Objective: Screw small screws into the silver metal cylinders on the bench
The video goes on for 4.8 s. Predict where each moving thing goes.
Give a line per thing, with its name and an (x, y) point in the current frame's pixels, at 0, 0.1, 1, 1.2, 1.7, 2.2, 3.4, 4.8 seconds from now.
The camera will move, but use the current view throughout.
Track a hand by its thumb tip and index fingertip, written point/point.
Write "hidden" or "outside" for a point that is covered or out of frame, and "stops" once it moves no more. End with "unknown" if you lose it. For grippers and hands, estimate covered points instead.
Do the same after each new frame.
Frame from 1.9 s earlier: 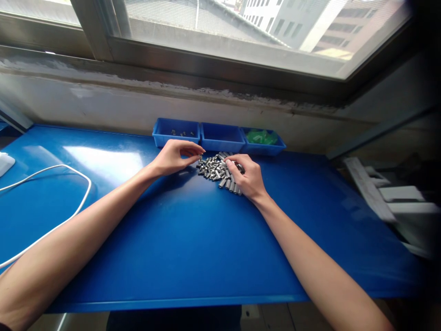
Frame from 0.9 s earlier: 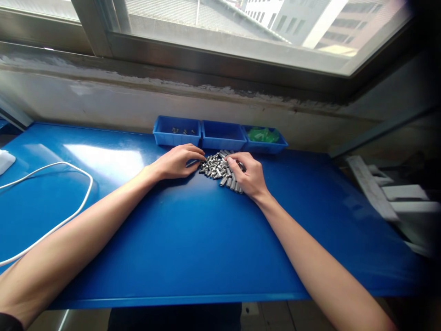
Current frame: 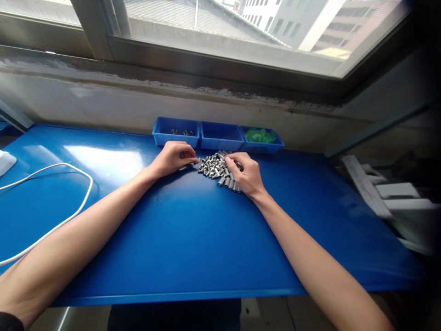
small silver metal cylinder: hidden hidden hidden hidden (196, 158) (195, 145) hidden hidden
left hand: (202, 161)/(194, 160) (202, 156)/(192, 156) (198, 145)/(197, 143) (198, 164)/(204, 160) (198, 160)/(202, 155) (200, 146)/(195, 144) (200, 161)/(203, 162) (197, 154)/(205, 151)

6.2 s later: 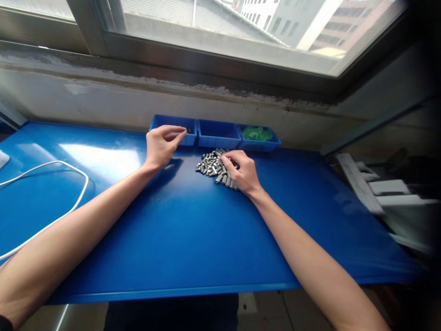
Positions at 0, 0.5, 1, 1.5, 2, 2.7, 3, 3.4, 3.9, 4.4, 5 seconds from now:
small silver metal cylinder: hidden hidden (196, 158) (196, 155) (183, 129) hidden hidden hidden hidden hidden hidden
small silver metal cylinder: hidden hidden hidden hidden hidden hidden (200, 164) (197, 157) (185, 128) hidden hidden
left hand: (189, 133)/(186, 130) (198, 157)/(207, 152) (196, 158)/(201, 160) (197, 156)/(204, 152) (186, 131)/(184, 128) (196, 165)/(210, 164) (198, 163)/(203, 162) (198, 158)/(203, 157) (190, 131)/(187, 123) (194, 164)/(207, 160) (197, 168)/(206, 166)

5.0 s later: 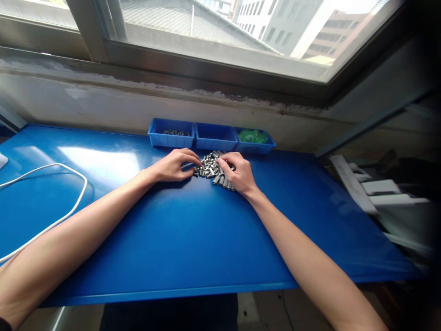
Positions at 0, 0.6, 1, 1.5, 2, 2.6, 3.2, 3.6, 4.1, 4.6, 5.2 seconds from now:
small silver metal cylinder: hidden (198, 161) (194, 161) (194, 153) (190, 140) hidden hidden hidden hidden hidden hidden
left hand: (195, 170)/(204, 167) (198, 163)/(200, 161) (197, 162)/(194, 161) (201, 155)/(194, 154) (194, 142)/(193, 140) (195, 169)/(204, 168) (200, 168)/(206, 165) (199, 167)/(202, 164) (194, 167)/(196, 164) (195, 161)/(194, 157) (190, 152)/(195, 148)

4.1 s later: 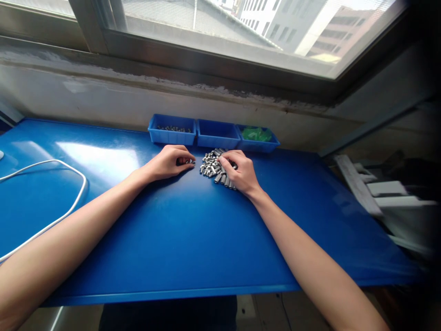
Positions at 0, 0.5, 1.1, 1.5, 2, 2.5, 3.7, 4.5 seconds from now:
small silver metal cylinder: hidden (193, 163) (193, 163) (195, 164) (193, 156) (185, 137) hidden hidden
left hand: (195, 165)/(197, 162) (197, 158)/(195, 154) (191, 149)/(197, 145) (196, 166)/(203, 166) (194, 158)/(196, 157) (189, 139)/(187, 137) (199, 172)/(210, 162) (199, 160)/(200, 156)

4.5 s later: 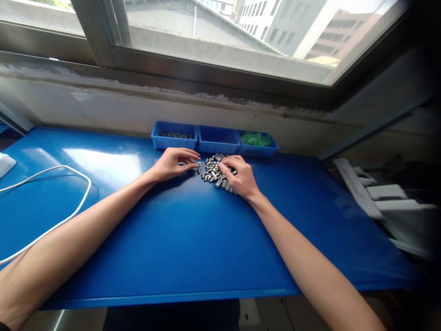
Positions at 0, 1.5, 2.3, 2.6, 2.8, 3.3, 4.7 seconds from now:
left hand: (200, 166)/(201, 162) (201, 171)/(204, 169) (201, 171)/(194, 168) (200, 168)/(197, 167) (200, 168)/(198, 167) (199, 161)/(201, 161) (200, 171)/(202, 170)

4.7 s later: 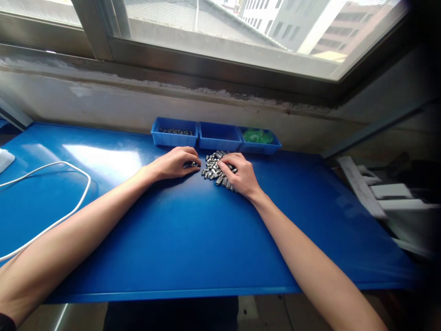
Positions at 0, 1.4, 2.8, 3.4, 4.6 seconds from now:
small silver metal cylinder: (195, 165) (189, 146) (183, 118) hidden hidden
left hand: (200, 169)/(202, 168) (190, 149)/(189, 151) (189, 118)/(186, 120) (207, 175)/(215, 170) (203, 153)/(196, 156)
right hand: (219, 163)/(218, 167) (219, 163)/(218, 166) (210, 172)/(206, 166) (219, 159)/(216, 165) (217, 163)/(213, 168)

